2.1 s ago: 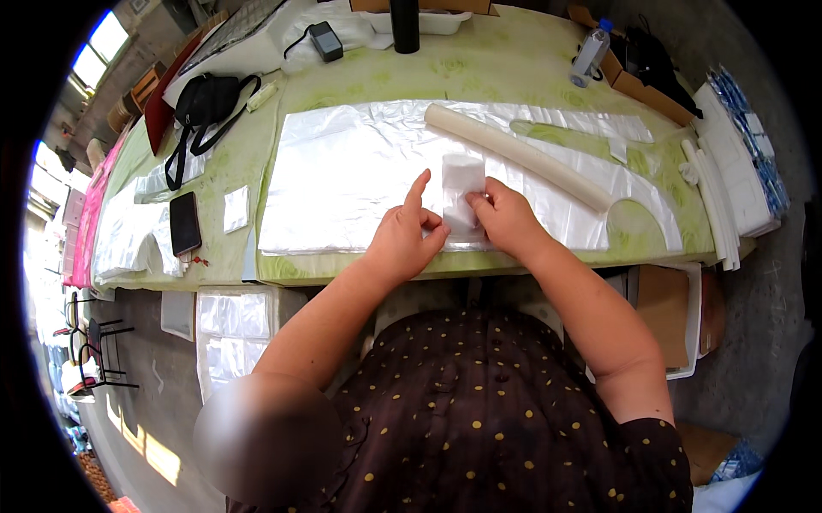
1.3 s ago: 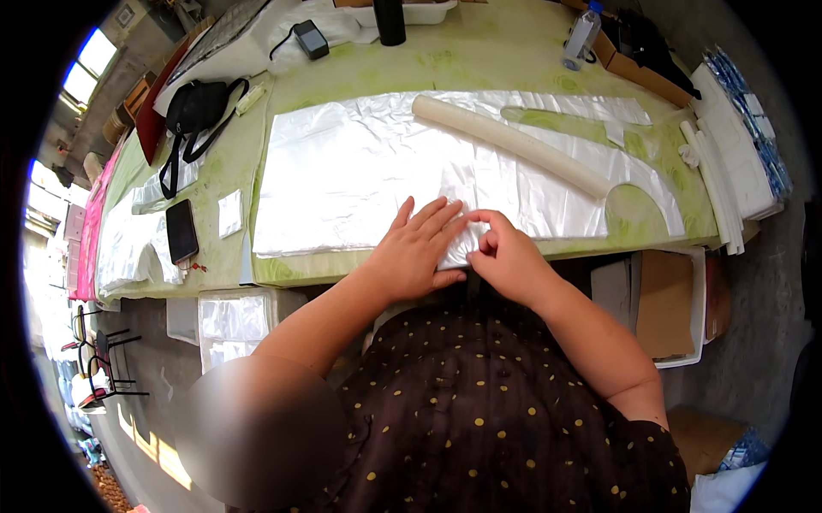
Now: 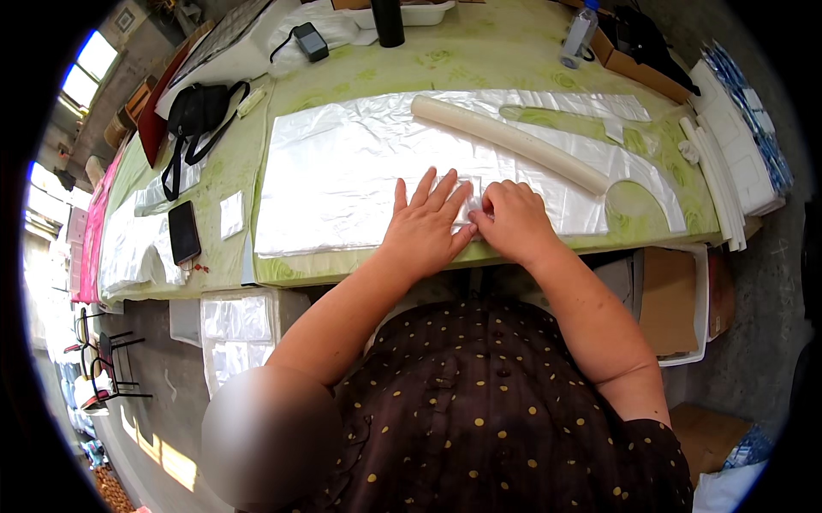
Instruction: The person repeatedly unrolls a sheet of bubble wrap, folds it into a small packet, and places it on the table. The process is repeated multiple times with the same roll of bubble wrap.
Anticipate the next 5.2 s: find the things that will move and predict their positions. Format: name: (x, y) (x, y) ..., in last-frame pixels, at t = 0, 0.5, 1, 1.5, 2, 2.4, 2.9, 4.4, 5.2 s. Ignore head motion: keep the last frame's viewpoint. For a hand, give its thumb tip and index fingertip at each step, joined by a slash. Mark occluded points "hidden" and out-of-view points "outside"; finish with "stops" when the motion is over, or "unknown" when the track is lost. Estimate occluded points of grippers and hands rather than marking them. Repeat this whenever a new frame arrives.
off-white rolling tube: (512, 140) (512, 140) (512, 140) (512, 140) (512, 140) (512, 140) (502, 137) (480, 193) (480, 193)
thin white plastic apron: (464, 205) (460, 197) (458, 291) (453, 290) (230, 209) (236, 205) (227, 207) stops
thin white plastic apron: (430, 167) (430, 167) (430, 167) (430, 167) (430, 167) (430, 167) (430, 167) (446, 191) (452, 186)
left hand: (469, 227)/(462, 181) (463, 295)/(464, 267) (460, 274)/(468, 265) (437, 289)/(439, 272) (223, 214)/(223, 198) (247, 208)/(238, 195) (235, 209)/(215, 196) (566, 196)/(558, 192) (584, 135)/(577, 131)
right hand: (476, 214)/(489, 205) (477, 211)/(475, 181) (473, 277)/(473, 252) (478, 270)/(480, 257) (484, 269)/(482, 259) (512, 250)/(512, 244) (568, 195)/(566, 162) (585, 255)/(586, 238) (601, 179)/(615, 149)

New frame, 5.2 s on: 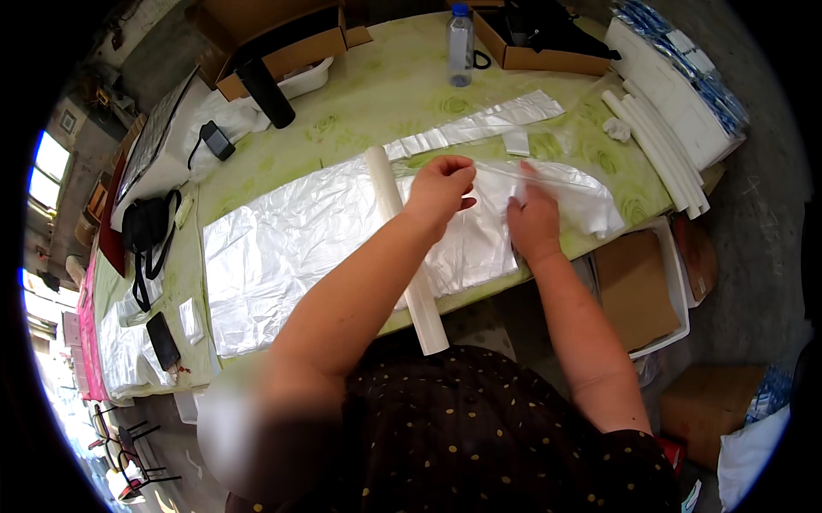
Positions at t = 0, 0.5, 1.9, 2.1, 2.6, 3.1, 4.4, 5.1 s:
off-white rolling tube: (406, 249) (406, 249) (406, 249) (406, 249) (373, 260) (343, 266) (332, 272) (294, 284)
thin white plastic apron: (385, 236) (372, 243) (371, 249) (367, 248) (374, 242) (369, 241) (335, 247) (296, 260)
left hand: (476, 169)/(469, 165) (285, 242)/(273, 229) (357, 256)/(351, 241) (364, 267)/(356, 247) (359, 252)/(361, 238) (343, 281)/(343, 261) (316, 283)/(320, 254) (283, 316)/(296, 297)
right hand: (516, 201)/(524, 164) (541, 188)/(551, 168) (524, 204)/(521, 191) (428, 273)/(418, 253) (395, 289)/(386, 273) (360, 222)/(367, 185) (338, 314)/(324, 294) (357, 355)/(341, 350)

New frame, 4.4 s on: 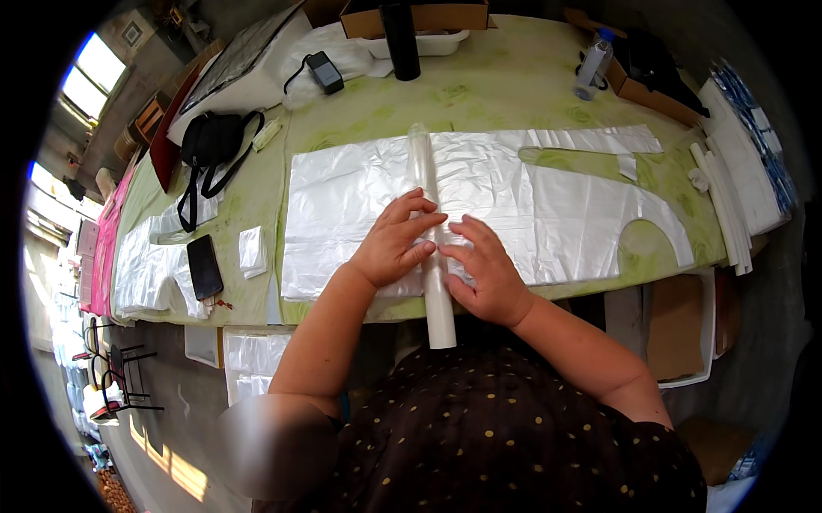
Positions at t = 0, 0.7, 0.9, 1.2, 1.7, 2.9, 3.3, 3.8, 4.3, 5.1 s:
off-white rolling tube: (432, 237) (384, 241) (366, 243) (336, 243) (304, 247) (445, 232) (479, 226) (504, 219) (516, 252) (533, 294)
thin white plastic apron: (429, 214) (382, 219) (366, 221) (337, 223) (304, 227) (441, 217) (477, 212) (501, 205) (506, 237) (491, 239)
left hand: (431, 243)/(437, 215) (377, 271)/(398, 253) (368, 266)/(363, 261) (339, 249)/(330, 216) (311, 240)/(289, 210) (467, 241)/(423, 194) (507, 278)/(465, 206) (532, 288)/(482, 205) (453, 155)/(445, 149) (439, 172)/(436, 174)
right hand: (448, 280)/(442, 256) (458, 326)/(447, 317) (468, 321)/(458, 314) (470, 321)/(462, 313) (477, 318)/(470, 311) (474, 330)/(475, 254) (496, 324)/(495, 256) (514, 322)/(522, 262) (549, 348)/(553, 295) (569, 380)/(578, 320)

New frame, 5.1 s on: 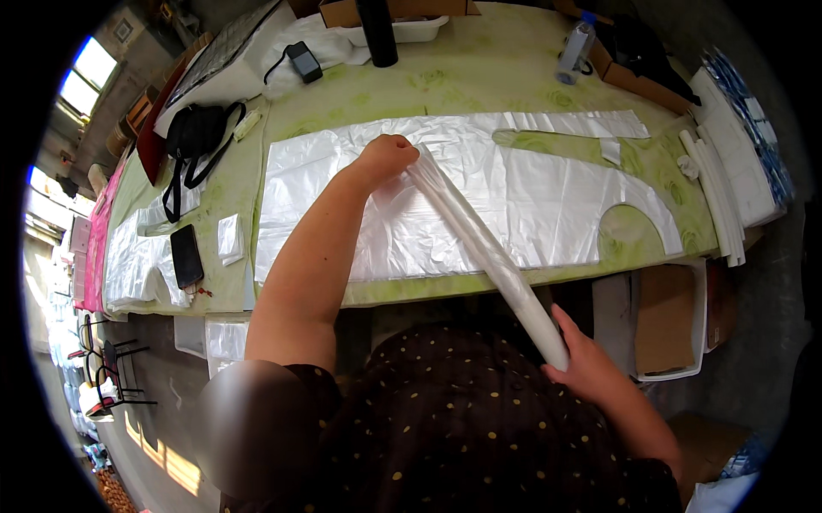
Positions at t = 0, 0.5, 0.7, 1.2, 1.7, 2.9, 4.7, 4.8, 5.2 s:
off-white rolling tube: (507, 280) (572, 352) (597, 318) (497, 211) (526, 165) stops
thin white plastic apron: (467, 224) (463, 218) (466, 224) (465, 256) (467, 255) (468, 254) (487, 243) stops
left hand: (414, 157)/(412, 159) (413, 144)/(400, 122) (457, 233)/(451, 168) (444, 300)/(481, 261) (454, 291)/(484, 255) (456, 281)/(462, 237) (462, 275)/(481, 237) (462, 271)/(479, 238) (469, 239)/(462, 235)
right hand: (547, 371)/(557, 308) (598, 410)/(600, 385) (608, 389)/(614, 358) (565, 242)/(566, 209) (547, 237)/(541, 197) (480, 271)/(479, 260) (512, 260)/(504, 244) (513, 261)/(505, 245) (506, 242)/(512, 243)

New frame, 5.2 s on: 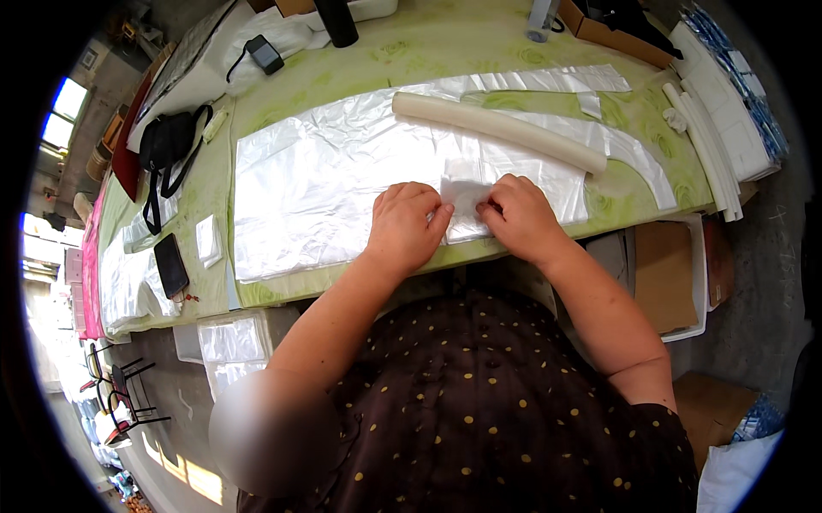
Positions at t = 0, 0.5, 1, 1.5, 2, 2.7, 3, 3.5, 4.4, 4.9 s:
off-white rolling tube: (501, 127) (501, 127) (501, 127) (501, 127) (501, 127) (501, 127) (501, 127) (501, 127) (474, 188) (464, 188)
thin white plastic apron: (465, 205) (463, 198) (460, 190) (438, 281) (449, 290) (206, 226) (215, 233) (204, 238) stops
thin white plastic apron: (408, 169) (408, 169) (408, 169) (408, 169) (408, 169) (408, 169) (408, 169) (408, 169) (408, 169) (436, 182)
left hand: (445, 209)/(439, 206) (460, 203)/(452, 169) (466, 234)/(464, 187) (437, 268)/(451, 263) (421, 285)/(427, 272) (203, 237)/(205, 225) (206, 231)/(200, 229) (224, 221)/(184, 212) (485, 227)/(497, 188) (547, 200)/(538, 190)
right hand: (486, 208)/(493, 208) (484, 196)/(492, 198) (483, 196)/(477, 162) (463, 273)/(450, 240) (463, 271)/(464, 257) (465, 263)/(463, 254) (462, 270)/(459, 262) (546, 195)/(546, 172) (531, 249)/(553, 211) (554, 260)/(550, 240)

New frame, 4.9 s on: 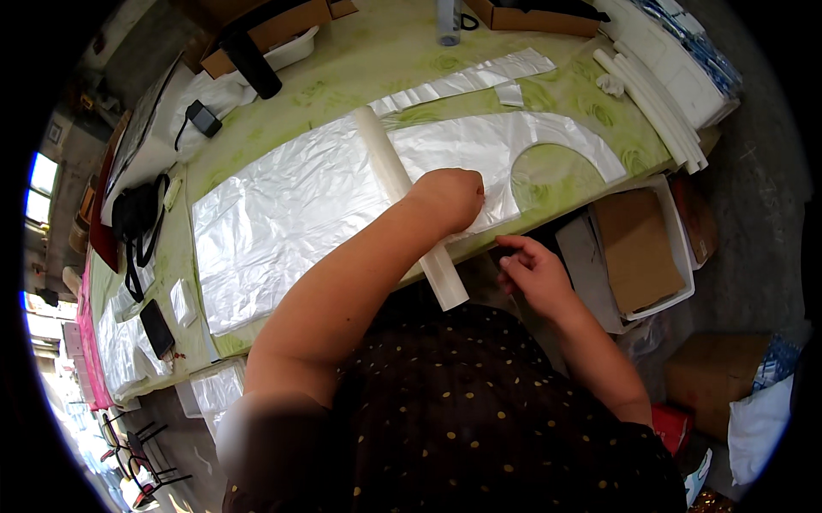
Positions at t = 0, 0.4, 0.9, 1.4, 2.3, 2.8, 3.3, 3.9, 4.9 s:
off-white rolling tube: (408, 206) (408, 206) (408, 206) (408, 206) (408, 206) (393, 214) (345, 235) (343, 242) (346, 231)
thin white plastic apron: (379, 209) (378, 212) (381, 207) (380, 197) (360, 205) (360, 204) (363, 206) (369, 207) (339, 205)
left hand: (480, 204)/(472, 196) (477, 195)/(471, 193) (481, 169)/(465, 159) (435, 108)/(428, 103) (382, 231)/(373, 205) (386, 207)/(387, 184) (340, 227)/(342, 192) (334, 235)/(340, 202) (324, 243)/(334, 226)
right hand: (499, 263)/(493, 243) (512, 235)/(508, 213) (513, 142)/(518, 105) (546, 135)/(561, 118) (460, 213)/(452, 193) (404, 268)/(391, 251) (351, 191)/(348, 160) (558, 104)/(578, 82) (331, 291)/(315, 281)

